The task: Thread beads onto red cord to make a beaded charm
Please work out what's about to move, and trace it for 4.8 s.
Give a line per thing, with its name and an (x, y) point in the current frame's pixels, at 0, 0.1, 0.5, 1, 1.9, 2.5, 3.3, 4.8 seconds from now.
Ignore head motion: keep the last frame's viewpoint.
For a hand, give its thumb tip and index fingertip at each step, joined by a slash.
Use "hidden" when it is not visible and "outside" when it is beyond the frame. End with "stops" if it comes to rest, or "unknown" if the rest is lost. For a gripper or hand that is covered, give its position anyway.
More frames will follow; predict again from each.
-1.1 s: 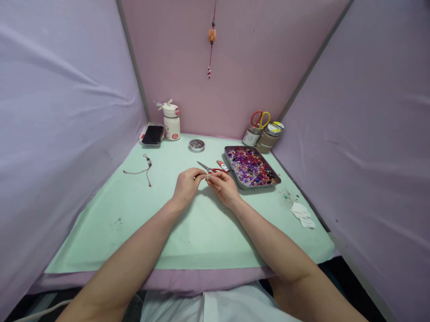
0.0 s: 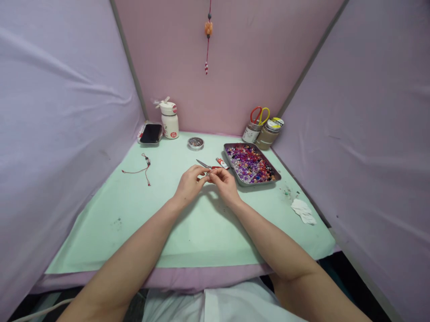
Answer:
right hand: (211, 174)/(212, 176) (210, 175)/(212, 176) (221, 167)/(221, 169) (219, 166)/(218, 169) (214, 173)/(214, 173) (215, 177)/(213, 179) stops

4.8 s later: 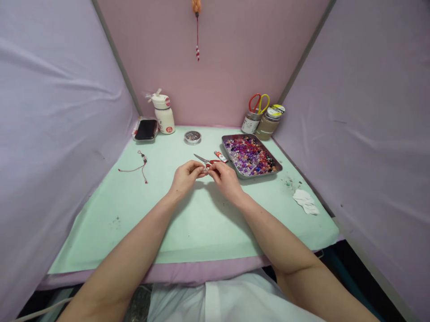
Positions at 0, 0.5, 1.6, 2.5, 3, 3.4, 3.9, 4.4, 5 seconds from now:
left hand: (206, 167)/(204, 169) (204, 169)/(205, 170) (206, 171)/(208, 171) (207, 169)/(207, 171) (210, 172)/(210, 174) (208, 168)/(207, 170) (208, 168)/(206, 169) (209, 176)/(209, 176) (206, 169)/(204, 172)

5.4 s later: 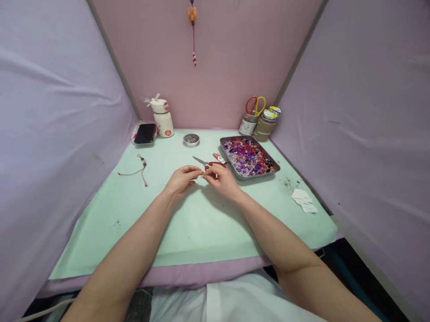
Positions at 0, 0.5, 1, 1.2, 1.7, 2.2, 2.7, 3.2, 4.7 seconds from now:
left hand: (205, 172)/(201, 172) (206, 172)/(200, 171) (206, 172)/(204, 171) (205, 172)/(203, 171) (206, 171)/(204, 171) (200, 170)/(200, 167) (199, 173)/(202, 170) (196, 176)/(202, 178) (209, 183)/(210, 184)
right hand: (206, 176)/(206, 179) (209, 170)/(207, 171) (205, 175)/(206, 173) (205, 175)/(206, 174) (210, 172)/(209, 172) (211, 169)/(211, 171) (216, 164)/(218, 167) (208, 169)/(212, 170) (209, 173)/(212, 174)

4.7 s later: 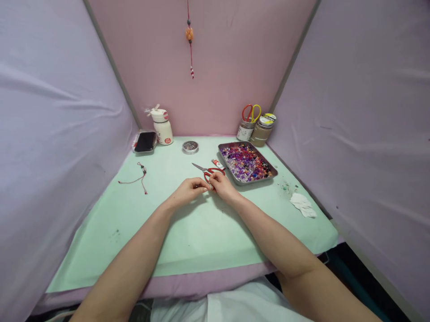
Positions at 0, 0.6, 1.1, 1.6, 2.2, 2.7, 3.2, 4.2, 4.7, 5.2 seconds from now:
left hand: (209, 190)/(210, 191) (208, 183)/(208, 183) (206, 181)/(204, 181) (208, 185)/(207, 187) (206, 181)/(205, 182) (205, 181)/(201, 182) (203, 184)/(201, 185) (204, 184)/(200, 184) (206, 181)/(200, 182) (206, 179)/(203, 180)
right hand: (208, 180)/(211, 180) (210, 177)/(212, 179) (212, 175)/(211, 178) (208, 178)/(206, 180) (207, 178)/(209, 183) (204, 184)/(205, 188) (206, 182)/(207, 185) (203, 184)/(205, 188) (207, 178)/(205, 178) (204, 182)/(206, 180)

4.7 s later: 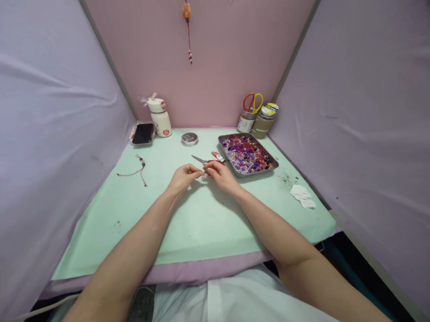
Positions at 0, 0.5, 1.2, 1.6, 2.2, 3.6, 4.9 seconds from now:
left hand: (205, 172)/(200, 173) (205, 171)/(202, 171) (205, 170)/(201, 171) (204, 169)/(199, 167) (197, 167)/(192, 166) (204, 179)/(201, 182) (205, 173)/(203, 175)
right hand: (207, 169)/(204, 170) (204, 173)/(205, 171) (204, 173)/(204, 174) (205, 172)/(207, 174) (210, 167)/(212, 169) (205, 178)/(207, 178) (205, 173)/(205, 175)

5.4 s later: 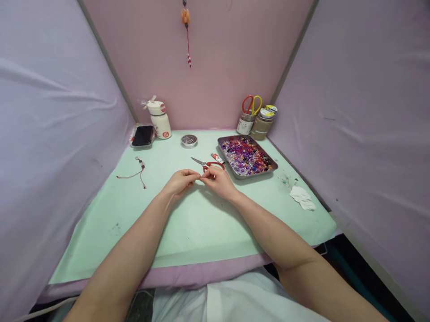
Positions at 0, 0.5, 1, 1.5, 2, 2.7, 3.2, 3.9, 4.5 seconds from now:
left hand: (203, 176)/(198, 177) (202, 175)/(197, 176) (202, 173)/(200, 173) (202, 173)/(201, 173) (199, 173)/(199, 173) (201, 175)/(201, 174) (199, 175)/(201, 175) (196, 169)/(195, 167) (198, 176)/(199, 176)
right hand: (201, 178)/(204, 181) (203, 177)/(203, 177) (202, 176)/(203, 173) (202, 177)/(203, 176) (202, 175)/(205, 173) (203, 175)/(204, 176) (202, 175)/(204, 176) (206, 171)/(209, 173) (210, 166)/(213, 167)

